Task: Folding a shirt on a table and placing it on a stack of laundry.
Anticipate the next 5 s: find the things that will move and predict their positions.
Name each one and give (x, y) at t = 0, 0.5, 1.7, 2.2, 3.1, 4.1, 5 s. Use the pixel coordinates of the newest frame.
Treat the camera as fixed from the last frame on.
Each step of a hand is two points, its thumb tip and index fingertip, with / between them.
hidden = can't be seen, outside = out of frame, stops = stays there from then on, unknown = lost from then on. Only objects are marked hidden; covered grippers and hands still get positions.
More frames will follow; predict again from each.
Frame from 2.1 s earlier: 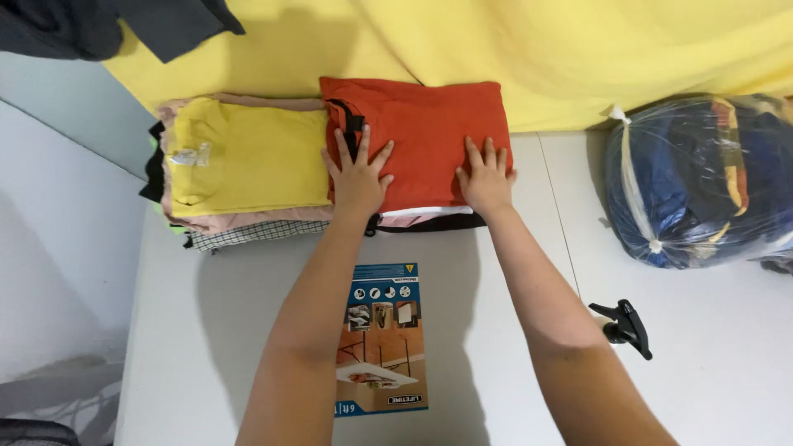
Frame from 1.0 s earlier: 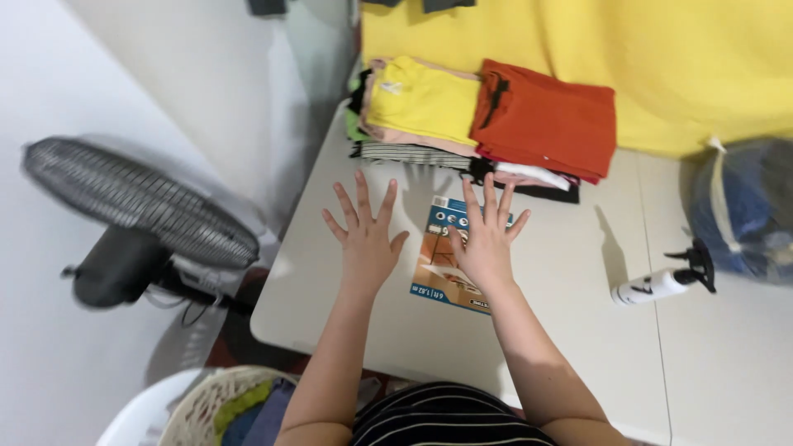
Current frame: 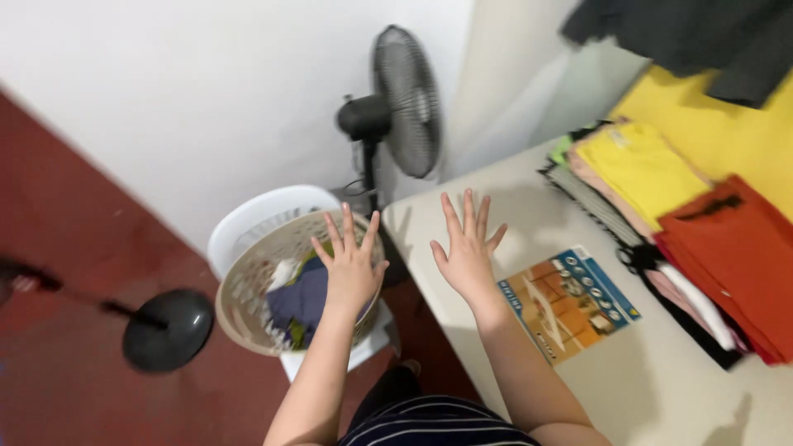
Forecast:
purple button-up shirt: (299, 301) (299, 301) (299, 301) (299, 301) (299, 301) (327, 304) (256, 265)
left hand: (387, 266)/(377, 213) (284, 294)/(257, 241) (244, 357)/(208, 310) (271, 354)/(235, 311) (291, 294)/(286, 249) (298, 296)/(302, 279) (189, 279)/(187, 274)
right hand: (433, 245)/(444, 197) (326, 259)/(324, 209) (286, 318)/(276, 276) (304, 318)/(294, 276) (306, 282)/(295, 250) (317, 288)/(314, 284) (316, 281)/(325, 275)

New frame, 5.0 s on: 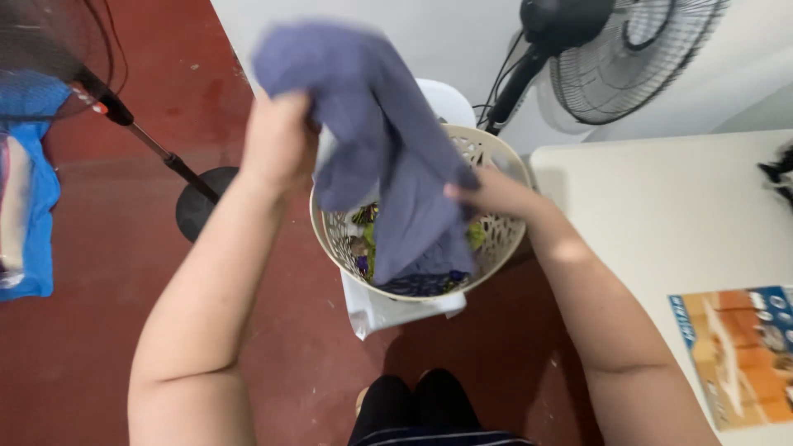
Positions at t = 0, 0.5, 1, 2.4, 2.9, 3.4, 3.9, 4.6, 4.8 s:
purple button-up shirt: (378, 142) (514, 145) (682, 193) outside outside outside outside outside outside
left hand: (311, 117)/(312, 107) (436, 183)/(428, 146) (548, 194)/(536, 207) outside outside outside outside outside/(782, 418) outside
right hand: (443, 192)/(448, 191) (611, 87)/(600, 75) (748, 184)/outside outside outside outside outside outside outside

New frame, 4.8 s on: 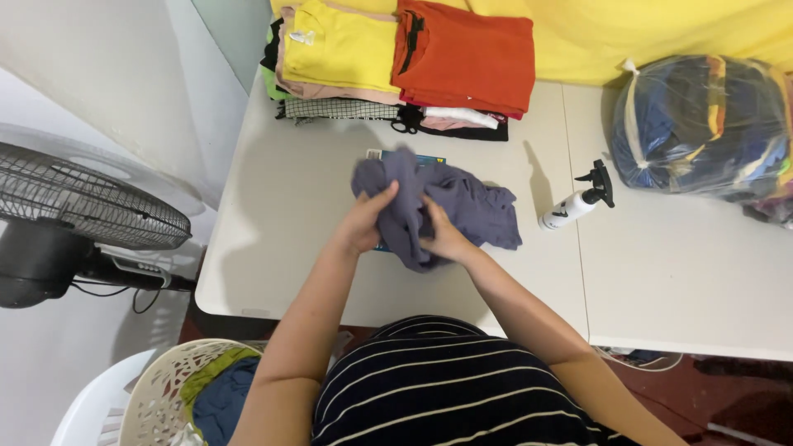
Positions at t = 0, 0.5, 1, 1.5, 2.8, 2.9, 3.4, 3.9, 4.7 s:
purple button-up shirt: (434, 204) (378, 194) (391, 177) (415, 149) (412, 195) (415, 195) (400, 200) (399, 211) (412, 217)
white spray bottle with black trigger: (576, 203) (576, 203) (576, 203) (576, 203) (455, 237) (446, 242) (463, 246) (470, 247) (476, 238)
left hand: (404, 179)/(395, 177) (351, 153)/(359, 159) (325, 174)/(333, 153) (324, 117)/(303, 94) (353, 190)/(357, 212) (367, 200)/(358, 206) (363, 213)/(366, 223) (372, 218)/(376, 230) (389, 166)/(393, 181)
right hand: (418, 241)/(419, 194) (470, 187)/(471, 190) (506, 182)/(489, 181) (609, 156)/(604, 143) (433, 222)/(438, 209) (418, 229)/(423, 213) (435, 228)/(447, 215) (448, 227)/(459, 217) (453, 225)/(458, 211)

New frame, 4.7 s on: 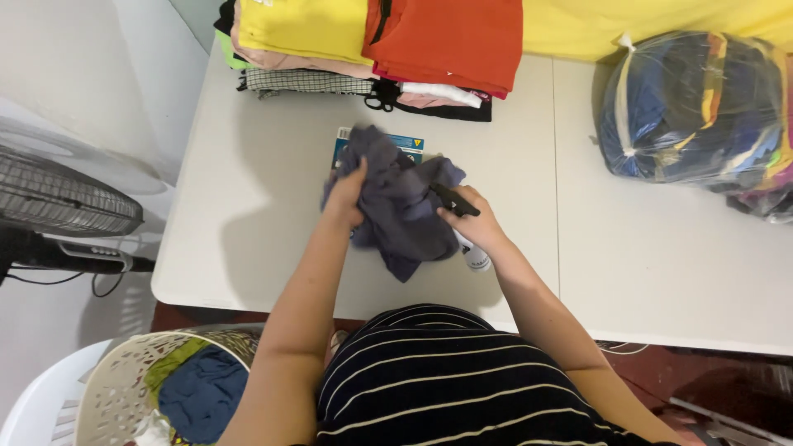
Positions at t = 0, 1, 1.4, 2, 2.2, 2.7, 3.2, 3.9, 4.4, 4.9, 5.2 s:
purple button-up shirt: (396, 202) (392, 193) (390, 191) (387, 170) (381, 192) (417, 191) (412, 191) (408, 182) (415, 162) (425, 172) (400, 180)
white spray bottle with black trigger: (465, 230) (458, 232) (458, 229) (456, 227) (519, 214) (529, 211) (486, 237) (488, 235) (493, 232) (463, 240) (474, 242)
left hand: (371, 148)/(375, 162) (381, 170)/(372, 182) (396, 202)/(373, 199) (368, 145)/(360, 117) (315, 144)/(298, 141) (358, 133)/(335, 125) (383, 234)/(384, 234) (414, 194)/(407, 192) (397, 185)/(388, 168) (371, 172)/(382, 159) (331, 187)/(330, 178)
right hand: (440, 211)/(446, 197) (433, 219)/(439, 209) (432, 220)/(439, 212) (429, 218)/(438, 207) (512, 208)/(515, 201) (503, 189)/(526, 161) (454, 227)/(466, 201) (463, 223)/(473, 205) (467, 223)/(478, 203) (436, 248)/(437, 222) (460, 248)/(462, 240)

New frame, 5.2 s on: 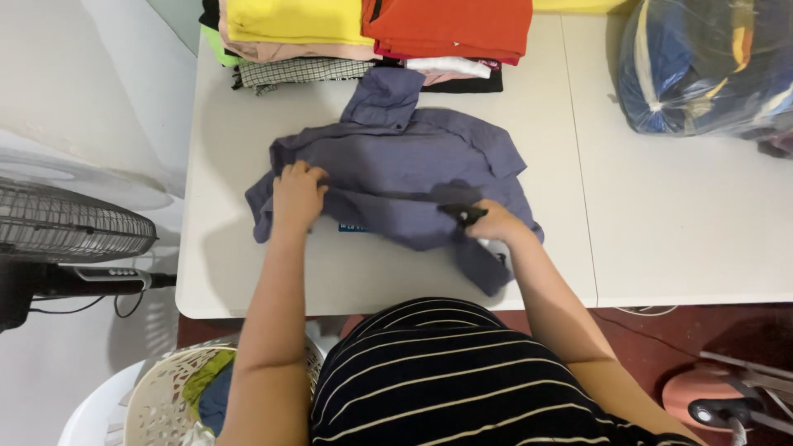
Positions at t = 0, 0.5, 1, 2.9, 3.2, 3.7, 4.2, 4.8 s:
purple button-up shirt: (396, 173) (378, 167) (396, 158) (389, 158) (389, 158) (389, 151) (458, 162) (420, 198)
white spray bottle with black trigger: (478, 234) (493, 199) (538, 170) (570, 187) (585, 146) (609, 105) stops
left hand: (325, 188)/(324, 179) (401, 216)/(389, 217) (379, 168)/(363, 166) (444, 242)/(451, 201) (452, 231)/(455, 194) (463, 198)/(466, 190) (382, 186)/(390, 163) (320, 235)/(308, 238)
right hand: (466, 237)/(467, 228) (476, 190)/(475, 178) (526, 166)/(532, 161) (557, 189)/(579, 171) (569, 148)/(593, 130) (493, 195)/(506, 160) (614, 158)/(607, 141) (564, 254)/(563, 256)

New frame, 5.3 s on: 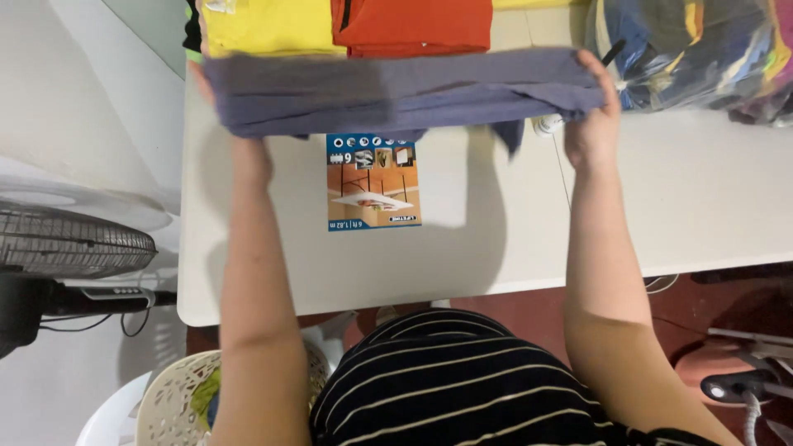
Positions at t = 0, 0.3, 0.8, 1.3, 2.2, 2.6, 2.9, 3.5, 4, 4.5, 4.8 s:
purple button-up shirt: (396, 93) (399, 110) (406, 192) (409, 193) (395, 196) (392, 169) (391, 159) (389, 147) (389, 146) (383, 156) (388, 161)
left hand: (244, 96)/(268, 88) (269, 175)/(242, 121) (336, 278)/(335, 249) (332, 240)/(320, 216) (350, 195)/(332, 173) (351, 157)/(333, 138) (350, 143)/(334, 126) (348, 124)/(336, 114) (386, 164)/(384, 148) (308, 199)/(294, 182) (307, 209)/(291, 191)
right hand: (571, 87)/(579, 65) (560, 147)/(556, 125) (537, 224)/(526, 209) (465, 239)/(462, 229) (454, 194)/(456, 171) (449, 150)/(456, 132) (448, 139)/(455, 120) (447, 122)/(454, 104) (431, 137)/(442, 114) (479, 169)/(490, 147) (499, 189)/(515, 170)

